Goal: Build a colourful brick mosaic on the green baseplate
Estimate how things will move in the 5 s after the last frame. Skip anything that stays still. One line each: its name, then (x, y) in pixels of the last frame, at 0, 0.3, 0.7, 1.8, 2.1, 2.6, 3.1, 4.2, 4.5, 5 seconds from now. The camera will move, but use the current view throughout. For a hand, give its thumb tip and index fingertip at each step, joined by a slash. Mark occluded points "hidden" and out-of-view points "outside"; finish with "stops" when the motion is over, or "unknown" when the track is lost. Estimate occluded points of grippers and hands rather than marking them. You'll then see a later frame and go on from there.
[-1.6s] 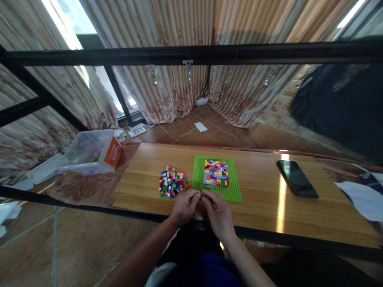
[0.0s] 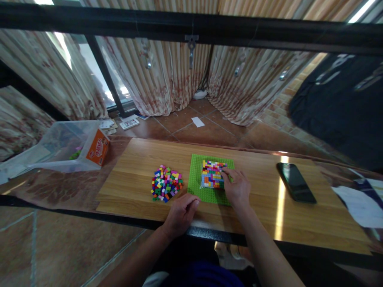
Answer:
small green brick: hidden hidden hidden hidden (179, 182) (193, 198) (197, 200) (224, 171) stops
left hand: (198, 201)/(202, 206) (198, 201)/(201, 206) (199, 201)/(202, 206) (193, 204)/(190, 216) (194, 204)/(189, 216) (188, 197)/(192, 203) (197, 203)/(199, 206) (200, 208)/(203, 207) stops
right hand: (224, 172)/(221, 171) (231, 168)/(230, 166) (224, 168)/(225, 165) (186, 182)/(179, 181) (182, 183)/(179, 184) (196, 194)/(189, 189) (200, 202)/(194, 202) (225, 171)/(225, 171) (226, 167)/(226, 170) (224, 166)/(225, 171)

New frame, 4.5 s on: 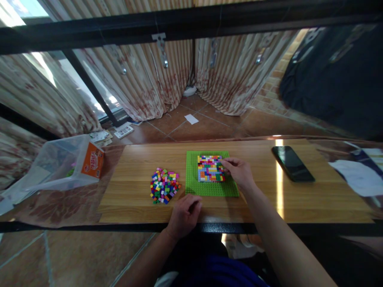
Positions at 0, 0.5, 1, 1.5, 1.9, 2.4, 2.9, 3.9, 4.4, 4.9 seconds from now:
small yellow brick: hidden hidden hidden hidden hidden (183, 175) (194, 196) (195, 198) hidden hidden
small pink brick: hidden hidden hidden hidden hidden (187, 175) (198, 197) (201, 200) (185, 180) hidden
left hand: (200, 204)/(203, 204) (200, 204)/(203, 204) (200, 204)/(203, 204) (202, 206)/(205, 207) (203, 210)/(203, 213) (197, 206)/(199, 210) (194, 199)/(196, 197) (195, 199)/(195, 203) (203, 212)/(202, 214) (203, 211)/(200, 215)
right hand: (220, 160)/(221, 163) (218, 159)/(221, 164) (223, 158)/(222, 164) (216, 163)/(215, 163) (177, 177)/(177, 177) (186, 177)/(182, 176) (196, 200)/(192, 197) (202, 198)/(200, 195) (187, 180)/(183, 183) (178, 180)/(175, 183)

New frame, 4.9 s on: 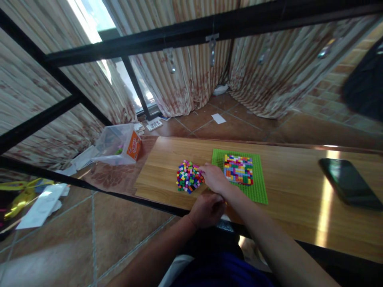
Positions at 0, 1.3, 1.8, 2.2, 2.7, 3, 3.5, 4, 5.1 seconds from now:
left hand: (224, 206)/(221, 210) (225, 205)/(225, 207) (225, 205)/(225, 207) (225, 205)/(225, 207) (225, 205)/(225, 206) (225, 205)/(226, 206) (225, 204)/(225, 206) (226, 205)/(225, 206) (224, 198)/(227, 198)
right hand: (202, 173)/(198, 176) (245, 166)/(242, 168) (251, 166)/(246, 165) (247, 163)/(247, 164) (246, 169)/(242, 169) (244, 170)/(241, 169) (247, 166)/(243, 167) (243, 166)/(245, 166) (238, 192)/(233, 189)

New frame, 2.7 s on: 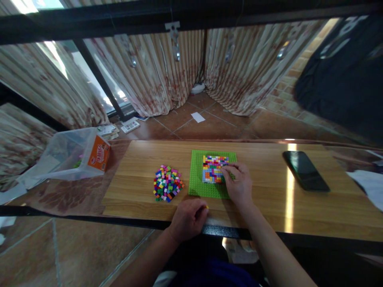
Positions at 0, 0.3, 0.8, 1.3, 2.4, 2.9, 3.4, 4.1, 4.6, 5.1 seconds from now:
small yellow brick: (207, 207) (207, 207) (207, 207) (207, 206) (207, 200) (231, 190) (238, 180) (233, 172) (229, 171) hidden
left hand: (206, 210)/(207, 211) (206, 210)/(208, 211) (206, 209)/(206, 211) (207, 210)/(207, 211) (205, 203)/(208, 203) (213, 188)/(212, 177) (212, 186)/(210, 165) (223, 187)/(227, 171) stops
right hand: (224, 169)/(221, 170) (223, 171)/(220, 170) (224, 167)/(222, 167) (222, 166)/(223, 166) (217, 196)/(213, 193) (234, 190)/(232, 186) (242, 181)/(239, 178) (235, 171)/(232, 171) (231, 171)/(229, 170) (228, 169)/(228, 168)

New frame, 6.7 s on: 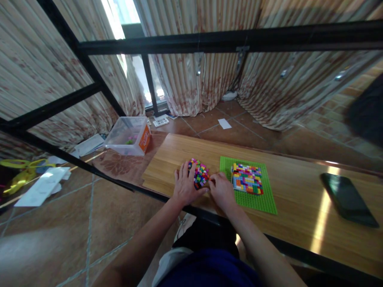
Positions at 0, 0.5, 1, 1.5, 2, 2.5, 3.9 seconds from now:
small orange brick: (209, 181) (259, 189) (262, 178) hidden hidden hidden hidden
left hand: (207, 191)/(195, 165) (205, 186)/(195, 165) (205, 183)/(195, 164) (205, 182)/(196, 163) (205, 182)/(196, 164) (205, 183)/(195, 164) (198, 164)/(202, 156)
right hand: (212, 181)/(209, 183) (260, 189)/(256, 186) (262, 179)/(260, 173) (257, 177)/(259, 173) (262, 173)/(257, 174) (259, 173)/(256, 175) (203, 168)/(202, 169)

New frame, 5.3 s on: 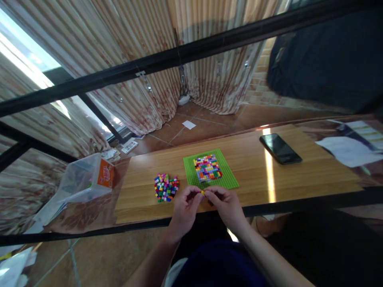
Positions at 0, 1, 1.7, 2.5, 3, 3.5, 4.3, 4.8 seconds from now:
small yellow brick: (202, 192) (217, 183) (216, 166) (218, 165) hidden hidden hidden hidden
small magenta brick: hidden (207, 193) (194, 191) stops
left hand: (203, 194)/(201, 195) (207, 192)/(207, 194) (193, 191)/(194, 193) stops
right hand: (204, 192)/(203, 195) (219, 183)/(217, 184) (217, 166)/(217, 166) (215, 166)/(219, 165) (198, 192)/(195, 189) (195, 191)/(191, 193) (217, 166)/(216, 168) (217, 166)/(216, 167)

